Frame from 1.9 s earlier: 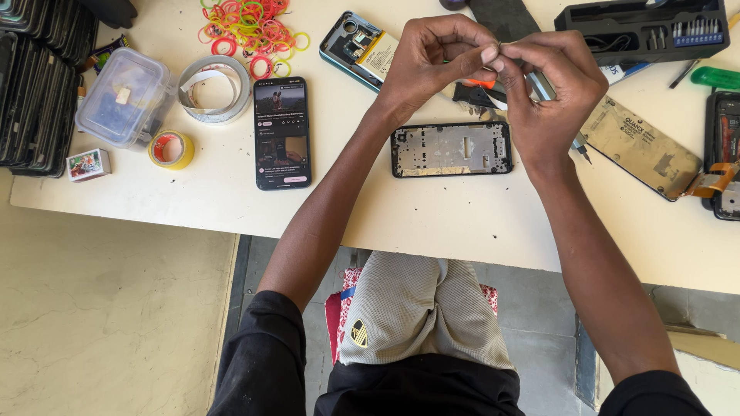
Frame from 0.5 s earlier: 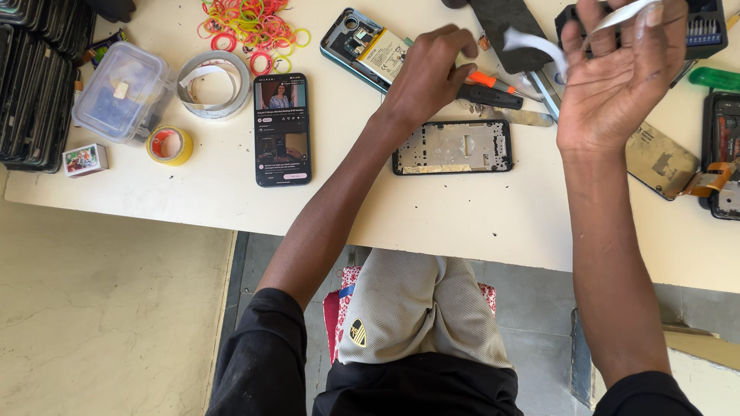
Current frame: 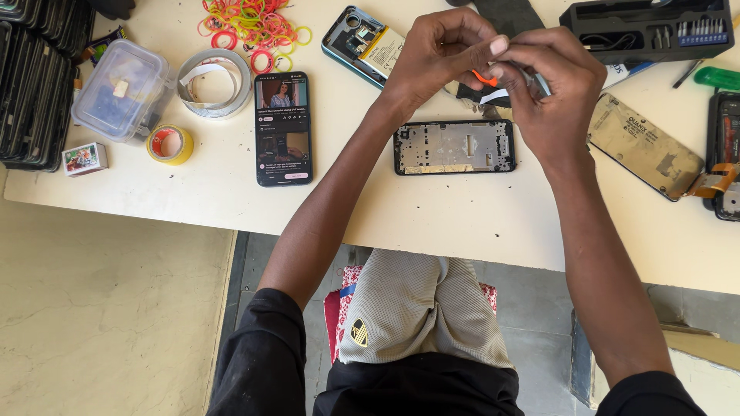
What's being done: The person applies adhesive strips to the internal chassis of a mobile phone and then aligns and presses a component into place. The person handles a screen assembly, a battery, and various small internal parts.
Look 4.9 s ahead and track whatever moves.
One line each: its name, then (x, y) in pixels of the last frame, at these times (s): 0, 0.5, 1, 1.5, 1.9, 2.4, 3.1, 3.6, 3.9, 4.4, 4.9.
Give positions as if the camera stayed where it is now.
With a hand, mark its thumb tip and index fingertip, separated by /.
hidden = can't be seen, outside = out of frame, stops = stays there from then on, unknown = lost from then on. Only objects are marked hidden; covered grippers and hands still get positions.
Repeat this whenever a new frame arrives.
black phone chassis with metal plate: (454, 147) (454, 147) (454, 147) (454, 147) (454, 147) (441, 154) (453, 151) stops
silver adhesive tape strip: (504, 51) (499, 59) (525, 45) (438, 128) (433, 129) (435, 129) (466, 121) (469, 128) (472, 128) (488, 128) (503, 121)
left hand: (497, 40)/(492, 48) (488, 46)/(485, 34) (486, 39)/(478, 46) (441, 108)/(442, 100) (424, 122)/(430, 107) (424, 126)/(432, 108) (425, 129)/(431, 117) (421, 131)/(435, 126) (423, 135)/(449, 126) (423, 137)/(463, 125) (420, 133)/(463, 127)
right hand: (492, 64)/(499, 56) (494, 73)/(504, 56) (539, 57)/(532, 54) (453, 137)/(444, 129) (450, 138)/(441, 128) (447, 138)/(439, 128) (500, 120)/(491, 109) (500, 137)/(491, 126) (500, 140)/(483, 130) (500, 140)/(481, 129) (481, 132)/(478, 105)

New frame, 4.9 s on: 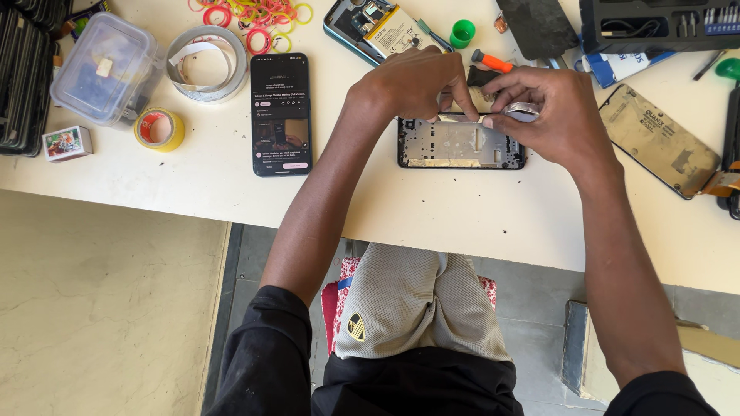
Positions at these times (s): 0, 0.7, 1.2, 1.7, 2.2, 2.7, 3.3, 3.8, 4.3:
black phone chassis with metal plate: (461, 143) (460, 143) (458, 145) (455, 145) (450, 144) (455, 148) (452, 156) stops
silver adhesive tape strip: (515, 110) (515, 111) (519, 110) (499, 102) (521, 87) (533, 61) (540, 75) (524, 79) (514, 61)
left hand: (426, 121)/(471, 116) (438, 100)/(462, 103) (439, 103)/(460, 104) (427, 126)/(447, 100) (437, 120)/(453, 95) (479, 112)/(485, 103) (454, 91)/(454, 79) (496, 62)/(490, 40) (488, 48)/(482, 21)
right hand: (490, 121)/(489, 92) (489, 120)/(488, 98) (492, 120)/(498, 89) (458, 125)/(479, 80) (488, 104)/(498, 63) (520, 74)/(527, 56) (516, 88)/(520, 59) (506, 96)/(513, 66) (516, 75)/(524, 61)

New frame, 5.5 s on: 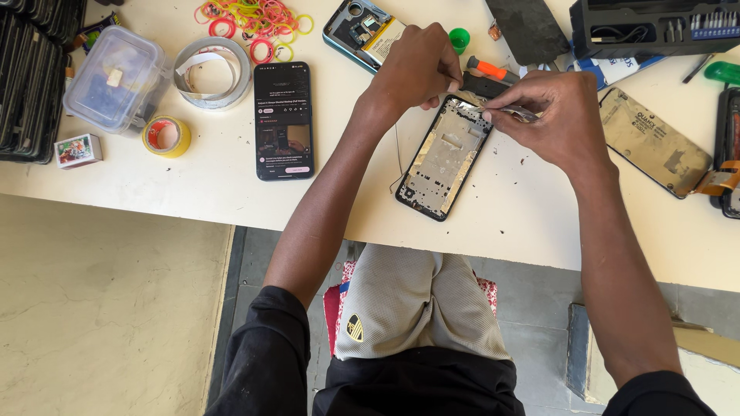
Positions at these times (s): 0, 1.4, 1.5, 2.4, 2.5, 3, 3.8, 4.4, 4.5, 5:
silver adhesive tape strip: (480, 106) (474, 109) (471, 110) (469, 110) (472, 111) (476, 110) (521, 110) (507, 119) (510, 121) (525, 114)
left hand: (449, 83)/(450, 82) (451, 88)/(452, 78) (452, 88)/(452, 76) (449, 79)/(456, 74) (449, 77)/(460, 75) (454, 82)/(457, 70) (473, 111)/(466, 94) (473, 117)/(463, 97) stops
right hand: (489, 113)/(491, 98) (492, 126)/(483, 114) (492, 127)/(482, 117) (499, 128)/(468, 116) (495, 128)/(470, 113) (497, 128)/(473, 113) (494, 125)/(490, 105) (495, 130)/(491, 114) (496, 129)/(490, 118) (495, 122)/(498, 105)

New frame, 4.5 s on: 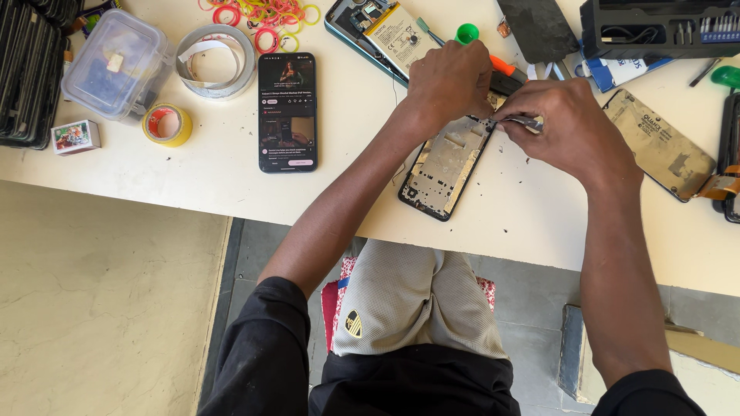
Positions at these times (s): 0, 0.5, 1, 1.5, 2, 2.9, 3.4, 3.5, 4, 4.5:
black phone chassis with metal plate: (447, 161) (449, 161) (448, 164) (451, 163) (458, 161) (489, 181) (482, 174) stops
silver adhesive tape strip: (518, 119) (533, 112) (511, 116) (528, 102) (549, 81) (611, 42) (588, 63) (585, 61) (580, 59) (583, 48)
white tape backing strip: hidden (536, 151) (515, 171) (502, 149) (518, 141) (566, 66) (541, 94) (538, 99) (547, 98) (554, 122)
left hand: (482, 116)/(473, 92) (483, 116)/(475, 96) (484, 118)/(481, 88) (485, 120)/(473, 97) (490, 112)/(471, 85) (510, 170)/(506, 149) (520, 74)/(507, 73) (539, 57)/(530, 58) (544, 55)/(532, 57) (536, 49)/(535, 52)
right hand: (503, 127)/(498, 116) (503, 120)/(506, 103) (495, 129)/(503, 104) (522, 101)/(539, 79) (530, 97)/(535, 78) (595, 57)/(612, 25) (572, 81)/(588, 45) (564, 78)/(580, 46) (554, 67)/(572, 33) (564, 59)/(589, 17)

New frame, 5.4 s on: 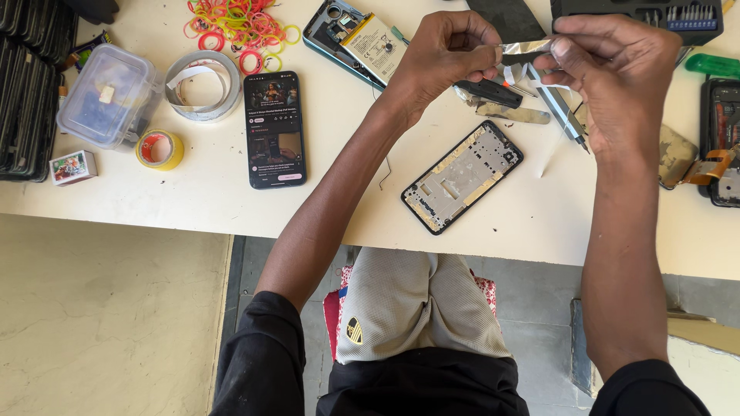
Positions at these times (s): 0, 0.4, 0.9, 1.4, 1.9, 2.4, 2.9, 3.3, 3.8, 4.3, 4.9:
black phone chassis with metal plate: (462, 177) (462, 177) (462, 179) (461, 179) (461, 176) (462, 179) (462, 178) (495, 162) (483, 75) (524, 73) (518, 81)
silver adhesive tape strip: (526, 47) (535, 59) (476, 164) (479, 163) (475, 160) (473, 165) (475, 163) (480, 122) (487, 53) (520, 43) (513, 54)
left hand: (494, 55)/(495, 54) (492, 50)/(487, 59) (467, 152)/(470, 123) (464, 179)/(475, 124) (457, 181)/(474, 127) (456, 182)/(457, 136) (451, 180)/(461, 133) (512, 137)/(500, 77) outside/(535, 32) outside/(562, 33) (482, 9)/(558, 28)
right hand: (556, 39)/(558, 25) (571, 47)/(565, 40) (503, 146)/(494, 142) (502, 148)/(494, 144) (497, 150)/(502, 138) (488, 163)/(503, 127) (501, 146)/(502, 118) (534, 112)/(543, 86) outside (570, 27)/(569, 25) (559, 31)/(558, 32)

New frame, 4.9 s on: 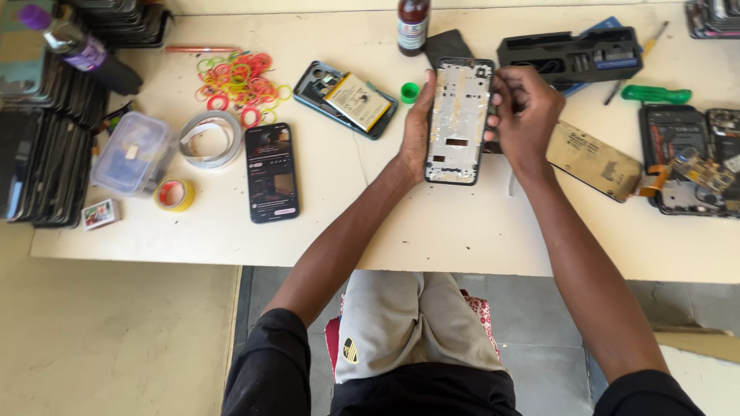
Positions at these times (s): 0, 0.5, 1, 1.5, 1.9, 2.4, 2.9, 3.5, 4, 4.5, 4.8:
black phone chassis with metal plate: (459, 121) (442, 115) (446, 115) (408, 98) (428, 105) (559, 98) (472, 102) (436, 183) (429, 175) stops
screen assembly with orange flex cable: (592, 161) (592, 161) (592, 161) (592, 161) (592, 161) (590, 166) (601, 124) (529, 80) (534, 59) (524, 55) (504, 71)
silver adhesive tape strip: (459, 101) (446, 94) (449, 92) hidden hidden hidden hidden hidden hidden hidden hidden
left hand: (426, 70)/(489, 78) (409, 65)/(479, 73) (410, 68)/(475, 73) (356, 61)/(432, 42) (382, 64)/(455, 53) (519, 32)/(598, 50) (486, 71)/(500, 55) (461, 148)/(451, 132) (464, 99)/(475, 67) (463, 98)/(465, 89) (444, 75)/(445, 70)
right hand: (493, 80)/(492, 81) (485, 95)/(481, 93) (478, 98)/(474, 96) (522, 92)/(510, 119) (544, 74)/(545, 91) (558, 178)/(572, 143) (575, 123)/(572, 108) (521, 65)/(519, 57) (535, 53)/(534, 47) (522, 64)/(519, 61) (514, 74)/(513, 63)

